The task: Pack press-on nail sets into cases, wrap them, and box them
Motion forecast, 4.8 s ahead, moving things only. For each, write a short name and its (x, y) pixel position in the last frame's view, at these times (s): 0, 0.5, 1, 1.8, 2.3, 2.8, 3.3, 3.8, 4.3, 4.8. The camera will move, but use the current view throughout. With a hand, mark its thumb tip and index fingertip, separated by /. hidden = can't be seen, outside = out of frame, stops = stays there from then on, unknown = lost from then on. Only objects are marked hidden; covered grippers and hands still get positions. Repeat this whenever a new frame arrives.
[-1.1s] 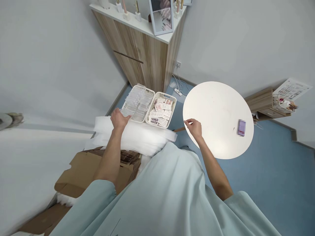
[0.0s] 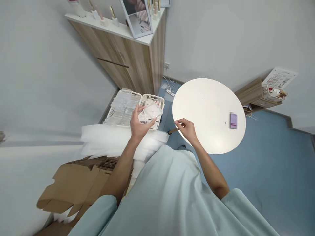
card of press-on nails: (179, 123) (189, 124) (188, 122) (188, 122) (188, 122) (188, 122) (186, 121) (185, 122) (206, 117) (208, 128)
clear plastic hinged case: (153, 110) (204, 119) (222, 126) (213, 131) (205, 125) (195, 123) (178, 126) (179, 128) (195, 124) (206, 125)
left hand: (157, 118)/(138, 102) (207, 128)/(195, 109) (225, 133)/(217, 117) (218, 133)/(204, 123) (206, 128)/(197, 118) (194, 125)/(190, 117) (178, 126)/(173, 121) (179, 129)/(173, 124) (196, 124)/(190, 119) (206, 125)/(200, 120)
right hand: (175, 121)/(175, 124) (210, 122)/(206, 127) (221, 130)/(221, 123) (217, 135)/(212, 129) (214, 123)/(209, 125) (202, 117)/(198, 121) (186, 123)/(187, 120) (188, 123)/(188, 121) (210, 118)/(209, 118) (210, 128)/(209, 126)

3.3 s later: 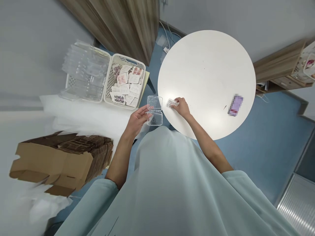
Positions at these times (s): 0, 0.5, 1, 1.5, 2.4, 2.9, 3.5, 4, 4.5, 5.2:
card of press-on nails: (172, 103) (172, 104) (194, 107) (193, 122) (189, 128) (193, 127) (196, 125) (195, 122) (187, 118) (177, 113)
clear plastic hinged case: (155, 113) (156, 116) (181, 114) (197, 118) (193, 122) (196, 125) (199, 125) (197, 123) (188, 119) (177, 113)
left hand: (152, 115)/(150, 105) (153, 118)/(150, 108) (176, 115)/(173, 105) (189, 120)/(186, 107) (185, 123)/(183, 112) (184, 118)/(184, 114) (191, 121)/(190, 113) (190, 123)/(184, 115) (183, 122)/(178, 116) (170, 116)/(169, 112)
right hand: (172, 106)/(175, 101) (176, 106)/(176, 102) (198, 109)/(199, 106) (195, 121)/(195, 118) (201, 106)/(195, 109) (203, 116)/(198, 115) (197, 130)/(195, 131) (197, 127)/(192, 130) (188, 123)/(185, 126) (178, 117)/(180, 122)

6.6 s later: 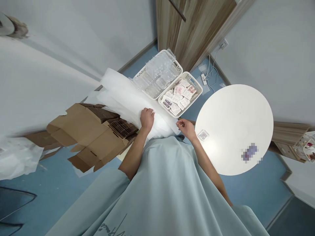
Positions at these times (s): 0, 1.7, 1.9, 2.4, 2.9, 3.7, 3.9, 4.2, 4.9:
card of press-on nails: (203, 136) (203, 136) (203, 136) (203, 136) (203, 136) (205, 134) (203, 134) (210, 140) hidden
clear plastic hinged case: (203, 136) (203, 136) (203, 136) (203, 136) (203, 136) (205, 134) (203, 134) (210, 140) (214, 146)
white foam wrapping sheet: (140, 105) (239, 156) (249, 160) (233, 144) (225, 139) (229, 137) (229, 138) (229, 138) (233, 142)
left hand: (153, 113)/(154, 111) (238, 140)/(230, 137) (252, 147)/(245, 143) (227, 139)/(221, 139) (210, 144)/(207, 139) (205, 137)/(207, 131) (199, 137)/(205, 130) (207, 144)/(211, 136) (210, 149)/(217, 143)
right hand: (177, 123)/(177, 125) (256, 160)/(252, 159) (259, 168)/(255, 166) (234, 155)/(230, 154) (230, 147)/(228, 147) (224, 153)/(225, 152) (225, 153)/(226, 152) (224, 156)/(225, 154) (224, 160)/(222, 160)

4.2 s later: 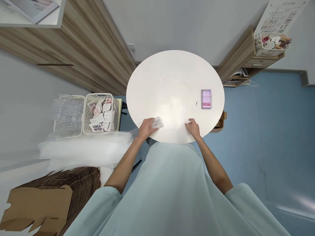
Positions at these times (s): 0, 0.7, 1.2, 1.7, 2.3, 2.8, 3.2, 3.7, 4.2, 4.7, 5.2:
clear plastic hinged case: (157, 123) (169, 124) (168, 124) (169, 125) (169, 125) hidden hidden hidden hidden hidden hidden
white foam wrapping sheet: (171, 106) (173, 107) (168, 106) (164, 105) (165, 107) (166, 109) (167, 111) (166, 114) (165, 112) stops
left hand: (157, 128)/(155, 119) (166, 129)/(168, 119) (166, 128)/(165, 119) (164, 124)/(165, 125) (162, 125)/(163, 126) (168, 128)/(170, 122) (167, 134)/(172, 127) (168, 133)/(171, 127) (165, 125)/(162, 122) (163, 122)/(160, 117) (165, 123)/(166, 118)
right hand: (186, 124)/(188, 120) (188, 126)/(187, 128) (173, 128)/(173, 129) (167, 131)/(165, 131) (173, 124)/(174, 124) (171, 125)/(173, 127) (175, 126)/(175, 129) (176, 131)/(172, 127) (173, 123)/(172, 121) (171, 119)/(172, 117) (171, 125)/(167, 119)

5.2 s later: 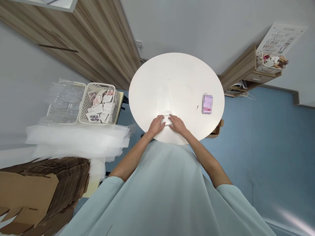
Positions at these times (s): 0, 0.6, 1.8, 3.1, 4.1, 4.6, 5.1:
white foam wrapping sheet: (165, 110) (166, 117) (167, 120) (166, 117) (165, 123) (163, 123) (156, 124)
left hand: (165, 122)/(166, 118) (166, 127)/(164, 124) (165, 133)/(167, 123) (162, 122)/(165, 113) (163, 126)/(161, 130) (158, 124)/(156, 124) (153, 128)/(151, 122)
right hand: (170, 125)/(167, 119) (170, 126)/(170, 123) (170, 131)/(168, 124) (167, 122)/(165, 114) (168, 123)/(169, 122) (168, 122)/(165, 119) (158, 130)/(157, 127)

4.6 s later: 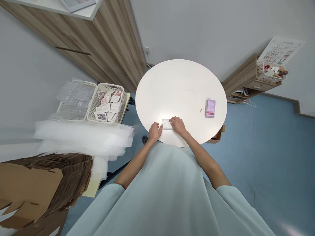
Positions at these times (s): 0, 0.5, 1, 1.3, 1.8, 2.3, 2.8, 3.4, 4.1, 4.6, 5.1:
white foam wrapping sheet: (167, 124) (160, 125) (153, 125) stops
flat brown cardboard box blank: (28, 190) (28, 190) (28, 190) (28, 190) (28, 190) (28, 190) (27, 189) outside (159, 110) (181, 118) (180, 117)
left hand: (162, 125)/(160, 125) (157, 129)/(156, 123) (149, 128)/(148, 124) (149, 128)/(149, 123) (98, 159)/(99, 151) (57, 193)/(59, 186) (47, 193)/(58, 185) outside (154, 134)/(167, 129) (176, 132)/(185, 130) (169, 131)/(171, 128)
right hand: (172, 123)/(169, 121) (162, 131)/(161, 127) (154, 133)/(153, 127) (153, 132)/(154, 127) (130, 138)/(133, 133) (70, 177)/(71, 171) (57, 197)/(58, 191) (36, 205)/(39, 201) (180, 122)/(180, 124) (194, 128)/(193, 131) (189, 117)/(194, 110)

